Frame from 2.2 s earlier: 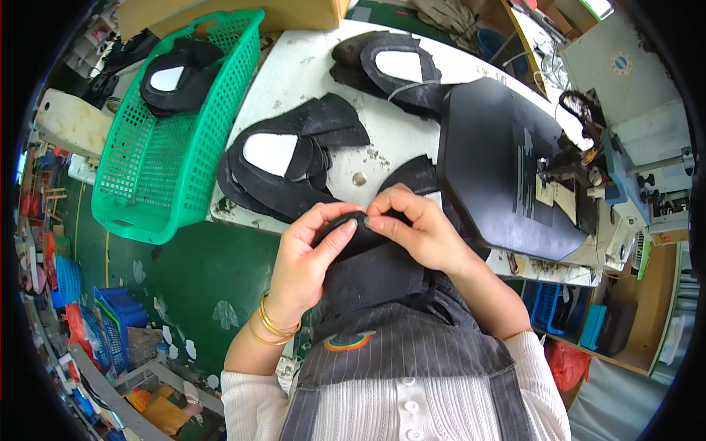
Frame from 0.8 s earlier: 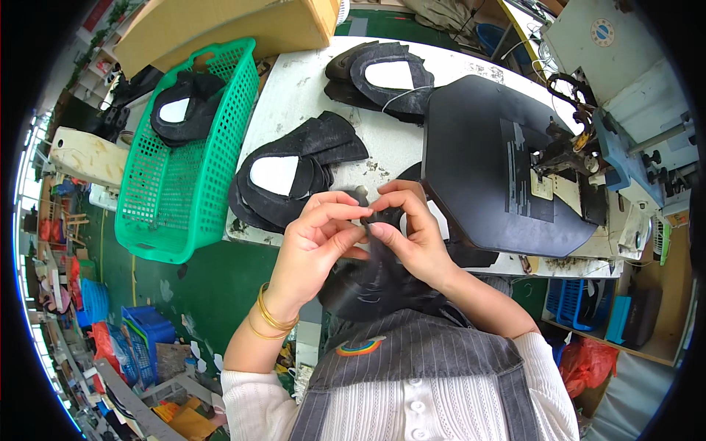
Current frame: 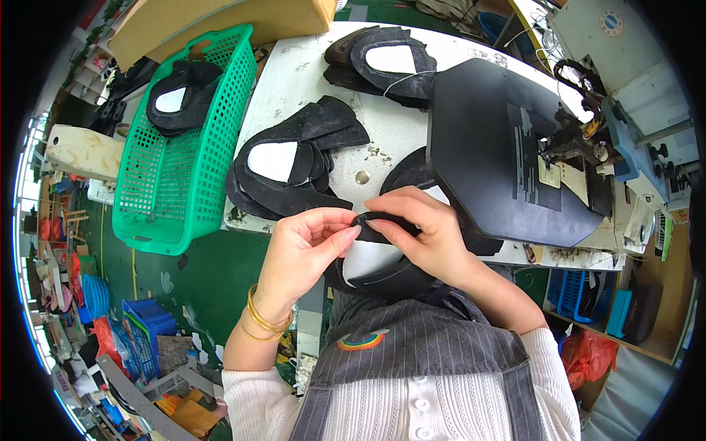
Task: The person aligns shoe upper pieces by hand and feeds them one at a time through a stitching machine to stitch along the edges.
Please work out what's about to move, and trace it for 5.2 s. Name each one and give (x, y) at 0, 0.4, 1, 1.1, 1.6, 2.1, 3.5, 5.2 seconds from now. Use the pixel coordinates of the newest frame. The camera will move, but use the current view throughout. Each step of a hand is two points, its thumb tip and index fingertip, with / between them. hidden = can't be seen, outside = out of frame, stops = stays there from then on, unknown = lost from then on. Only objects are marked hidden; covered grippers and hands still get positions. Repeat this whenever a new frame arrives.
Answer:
black shoe upper with white insert: (373, 254) (370, 261) (370, 266) (371, 268) (375, 268) (378, 269) (380, 265) (383, 264)
left hand: (353, 232)/(357, 215) (363, 240)/(370, 224) (361, 245)/(366, 227) (363, 246)/(369, 229) (361, 249)/(371, 234) (365, 255)/(371, 241) (372, 249)/(376, 230) (380, 238)/(384, 228)
right hand: (375, 228)/(369, 205) (391, 246)/(382, 219) (388, 241)/(387, 217) (389, 247)/(383, 219) (387, 251)/(389, 235) (388, 252)/(385, 241) (392, 247)/(385, 237) (392, 236)/(387, 233)

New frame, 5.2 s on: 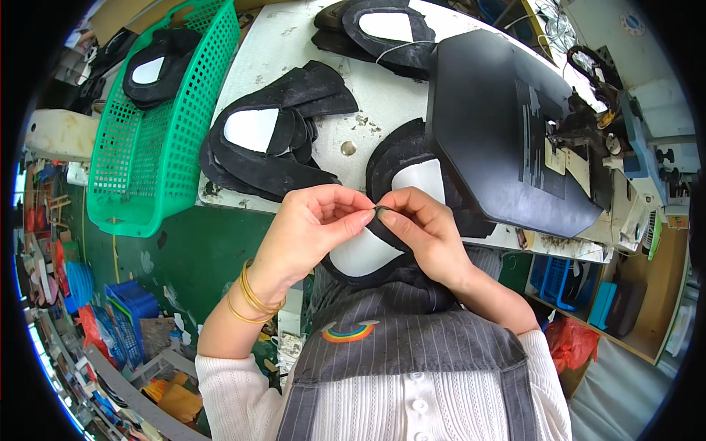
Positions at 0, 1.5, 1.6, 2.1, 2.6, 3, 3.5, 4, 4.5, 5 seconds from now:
black shoe upper with white insert: (370, 245) (345, 236) (344, 237) (345, 249) (181, 56) (264, 122) stops
black shoe upper with white insert: (428, 182) (428, 182) (428, 182) (428, 182) (428, 182) (428, 182) (424, 179) (427, 182) (277, 236) hidden
left hand: (368, 217)/(372, 205) (325, 205)/(330, 170) (324, 206)/(330, 169) (329, 204)/(334, 183) (191, 94)/(186, 72) (393, 180)/(387, 171) (461, 205)/(450, 194) (449, 193)/(440, 196) (286, 232)/(271, 232) (435, 233)/(443, 216)
right hand: (381, 215)/(375, 210) (359, 187)/(360, 156) (354, 196)/(354, 173) (346, 202)/(355, 195) (439, 202)/(444, 185) (443, 192)/(449, 174) (458, 189)/(467, 166) (479, 166)/(469, 162) (430, 271)/(433, 259) (505, 212)/(512, 201)

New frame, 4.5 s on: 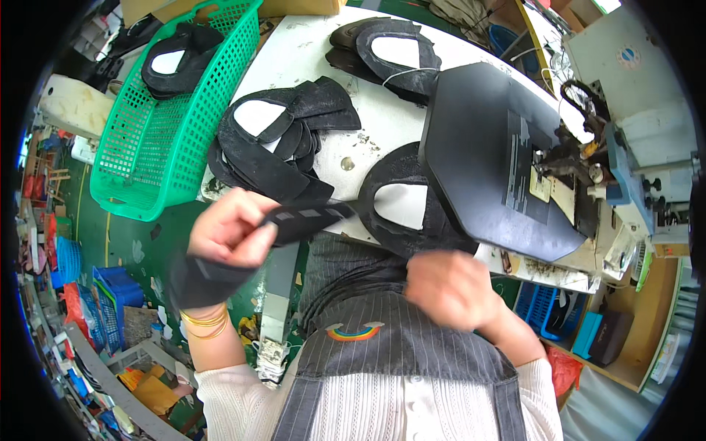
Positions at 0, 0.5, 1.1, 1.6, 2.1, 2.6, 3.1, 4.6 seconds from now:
black shoe upper with white insert: (270, 229) hidden (653, 161) (660, 130) (659, 132) (660, 156) (644, 180) (626, 174)
left hand: (278, 233)/(265, 232) (416, 246)/(424, 229) (415, 156)/(467, 131) (481, 156)/(515, 146) (487, 157)/(514, 147) (469, 148)/(511, 155) (463, 133)/(513, 149) (464, 129)/(509, 141)
right hand: (412, 286)/(416, 274) (484, 230)/(491, 219) (481, 209)/(494, 172) (515, 222)/(527, 186) (513, 225)/(528, 188) (512, 221)/(528, 191) (495, 218)/(525, 192) (475, 208)/(519, 179)

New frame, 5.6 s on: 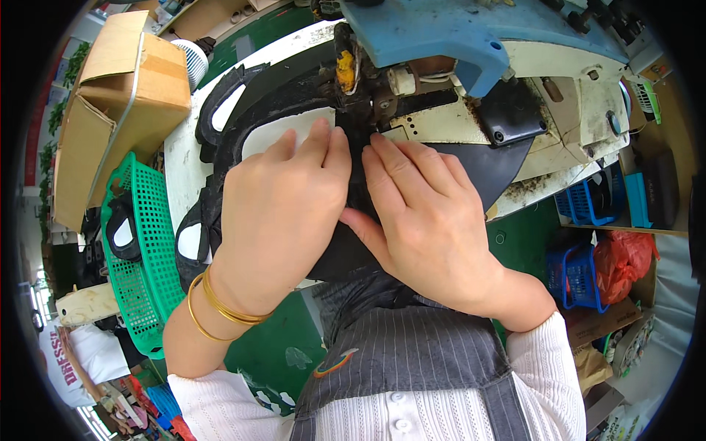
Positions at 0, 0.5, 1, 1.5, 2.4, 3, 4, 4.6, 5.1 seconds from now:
black shoe upper with white insert: (309, 143) (315, 154) (314, 155) (308, 159) (324, 172) (326, 159) (291, 165) (213, 277) (200, 244)
left hand: (320, 176)/(331, 135) (315, 224)/(326, 161) (283, 222)/(328, 170) (290, 214)/(338, 161) (352, 212)/(357, 162) (358, 204)/(368, 149) (307, 207)/(326, 166) (237, 314)/(233, 304) (297, 265)/(285, 244)
right hand: (354, 216)/(376, 153) (379, 196)/(376, 157) (379, 204)/(375, 163) (381, 210)/(376, 163) (416, 227)/(404, 167) (405, 215)/(411, 152) (381, 204)/(363, 169) (246, 283)/(240, 245) (381, 212)/(387, 192)

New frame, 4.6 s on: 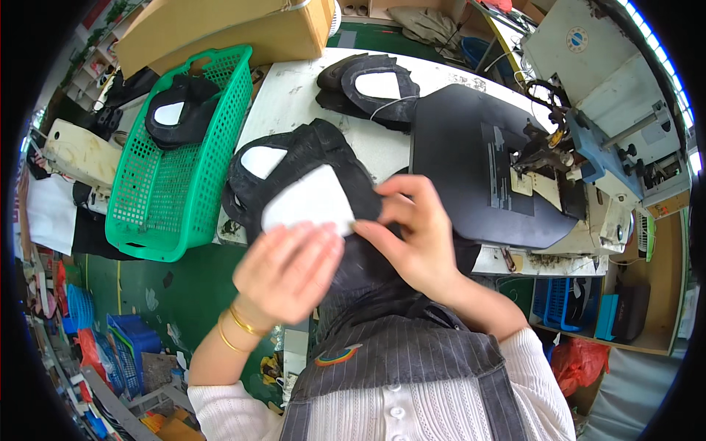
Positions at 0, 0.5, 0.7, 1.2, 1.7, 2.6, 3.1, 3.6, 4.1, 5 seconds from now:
black shoe upper with white insert: (320, 201) (277, 169) stops
black shoe upper with white insert: hidden (419, 229) (418, 222) (357, 253) (436, 281) (452, 154) (449, 155) (471, 160) (476, 152) (473, 143)
left hand: (318, 250)/(327, 238) (357, 241)/(360, 217) (442, 256)/(429, 234) (346, 246)/(339, 245) (419, 262)/(442, 239) (417, 166)/(449, 141) (420, 166)/(460, 145) (468, 179)/(492, 163) (466, 166)/(491, 158) (457, 150)/(489, 150)
right hand: (355, 224)/(376, 188) (436, 233)/(449, 220) (438, 235)/(442, 222) (427, 254)/(429, 241) (475, 245)/(475, 245) (505, 193)/(508, 156) (481, 202)/(484, 173) (505, 221)/(510, 190) (503, 219)/(510, 189) (478, 217)/(503, 186)

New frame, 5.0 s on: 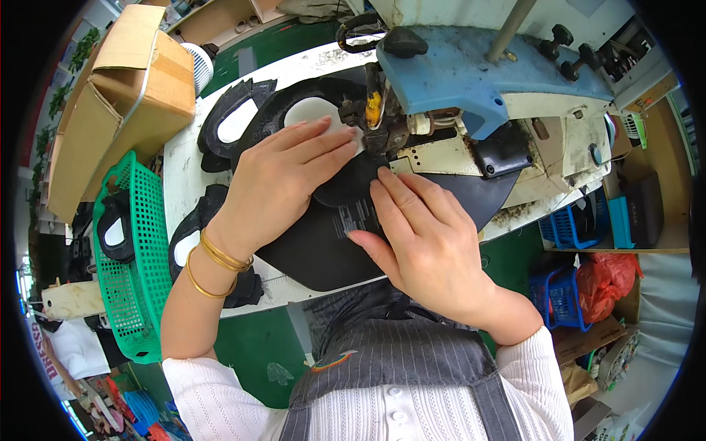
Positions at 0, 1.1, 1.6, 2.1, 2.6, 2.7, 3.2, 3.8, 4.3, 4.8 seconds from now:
black shoe upper with white insert: (336, 141) (329, 149) (321, 166) (312, 166) (320, 177) (322, 175) (321, 177) (321, 182) (330, 191) (337, 181)
left hand: (310, 168)/(350, 144) (313, 183)/(337, 149) (323, 199)/(336, 157) (320, 204)/(333, 162) (295, 238)/(336, 205) (291, 236)/(338, 201) (303, 224)/(343, 192) (331, 231)/(350, 183) (366, 232)/(368, 182) (358, 226)/(381, 177)

